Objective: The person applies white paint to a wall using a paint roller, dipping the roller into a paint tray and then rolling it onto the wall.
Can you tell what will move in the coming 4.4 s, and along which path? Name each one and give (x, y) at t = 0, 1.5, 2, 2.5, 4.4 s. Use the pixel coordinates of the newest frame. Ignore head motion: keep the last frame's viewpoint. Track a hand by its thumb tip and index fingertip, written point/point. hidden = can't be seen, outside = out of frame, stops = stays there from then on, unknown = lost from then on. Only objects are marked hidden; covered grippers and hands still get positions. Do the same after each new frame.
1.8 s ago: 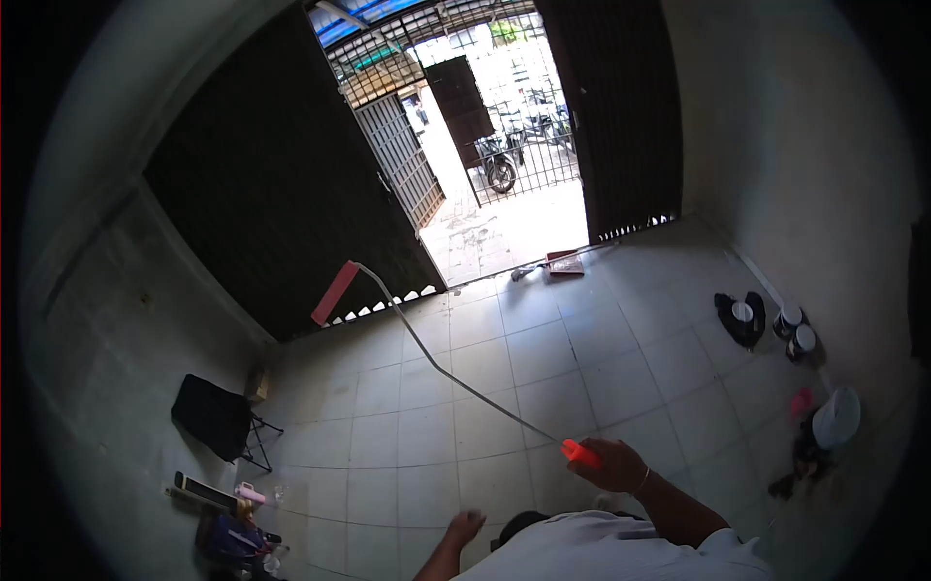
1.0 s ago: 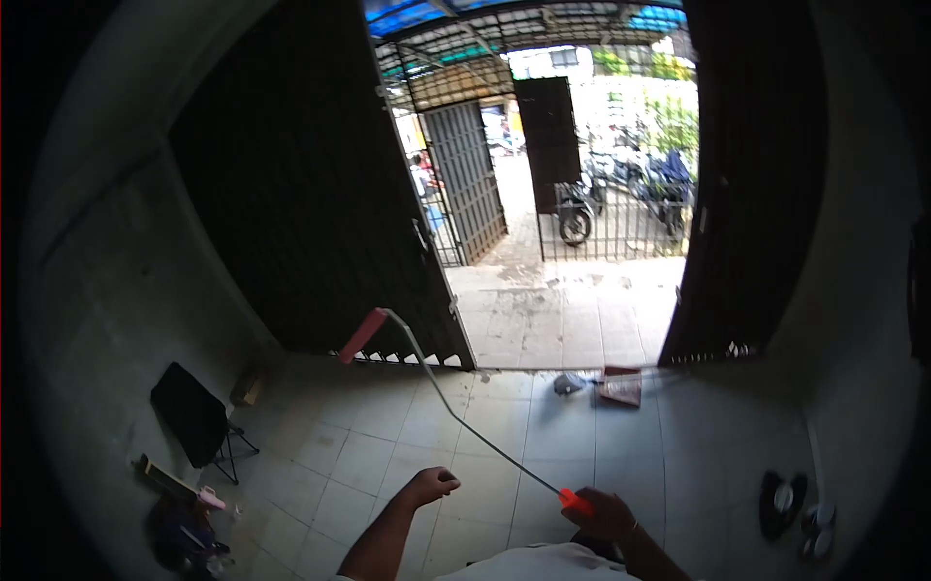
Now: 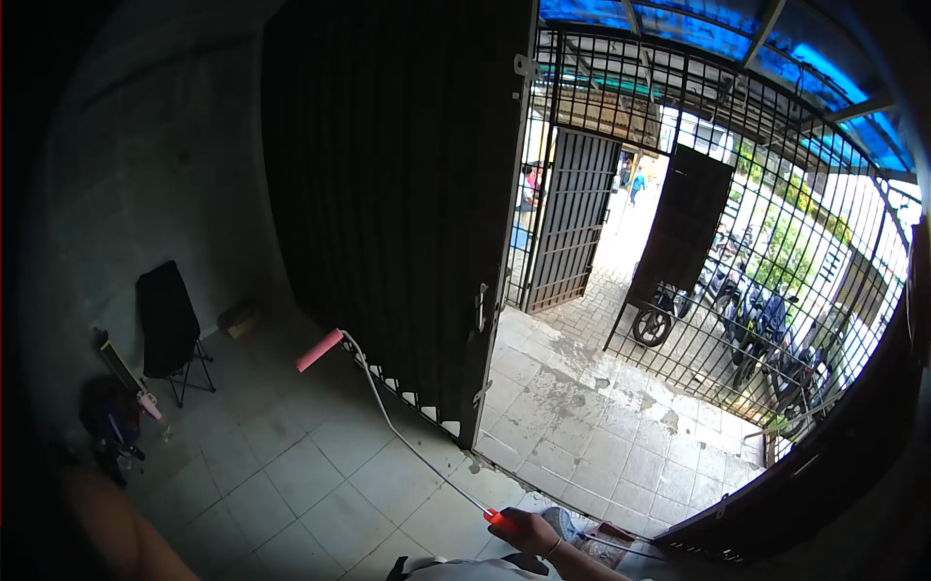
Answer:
long-handled paint roller with pink sleeve and orange grip: (397, 433) (364, 384) (356, 353) (450, 316) (517, 364)
right hand: (491, 531)/(498, 521) (439, 447)/(443, 445) (436, 441)/(442, 440) (511, 406)/(518, 396) (624, 366)/(624, 346)

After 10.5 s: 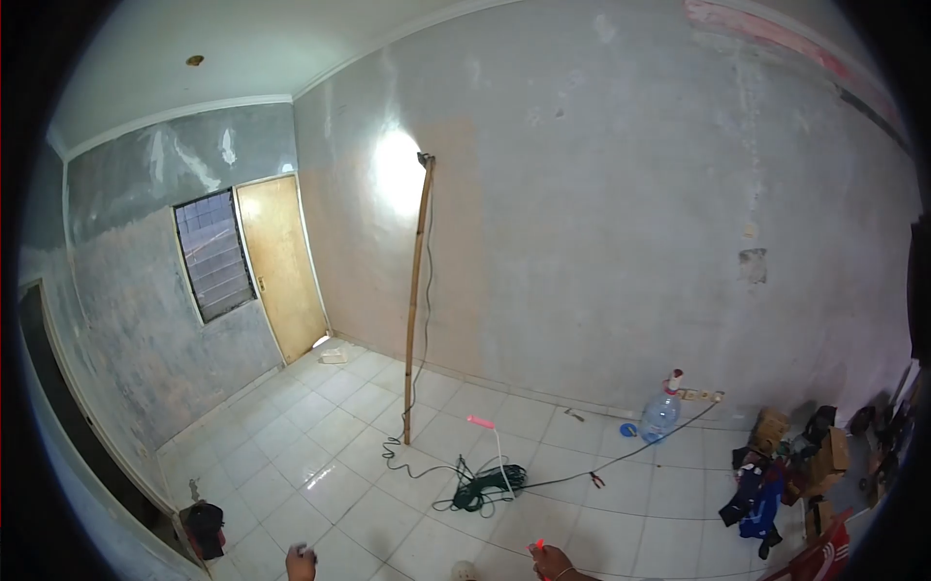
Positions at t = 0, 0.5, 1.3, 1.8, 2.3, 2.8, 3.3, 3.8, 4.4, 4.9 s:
long-handled paint roller with pink sleeve and orange grip: (503, 474) (414, 406) (348, 345) (327, 331) (313, 321) (321, 323) (324, 325) stops

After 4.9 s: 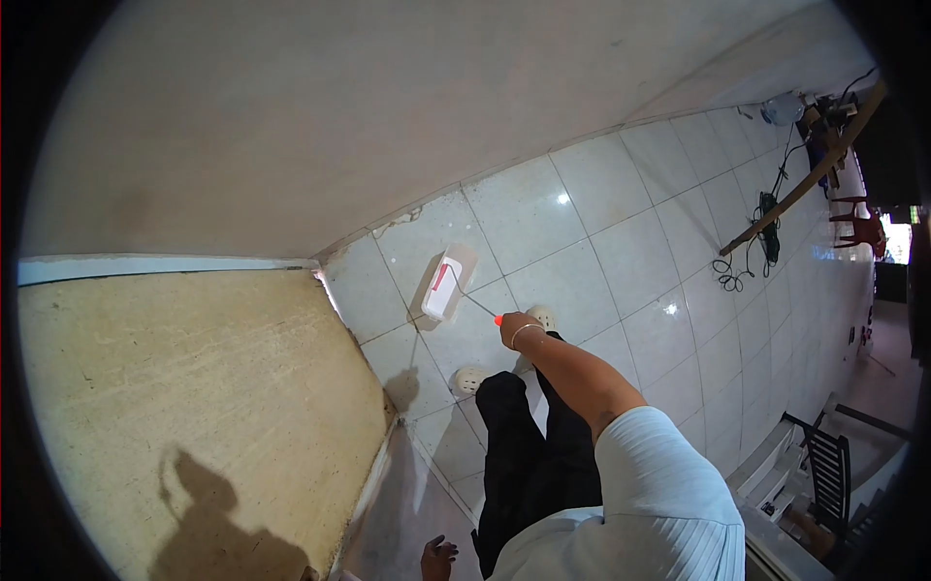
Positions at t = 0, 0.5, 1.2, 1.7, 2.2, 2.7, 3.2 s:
long-handled paint roller with pink sleeve and orange grip: (473, 299) (468, 302) (460, 310) (455, 308) (481, 300) (467, 294) (470, 297)
right hand: (508, 330)/(508, 329) (495, 328)/(495, 327) (491, 341)/(492, 340) (481, 338)/(481, 338) (508, 334)/(507, 333) (490, 315)/(488, 315) (497, 321)/(495, 321)

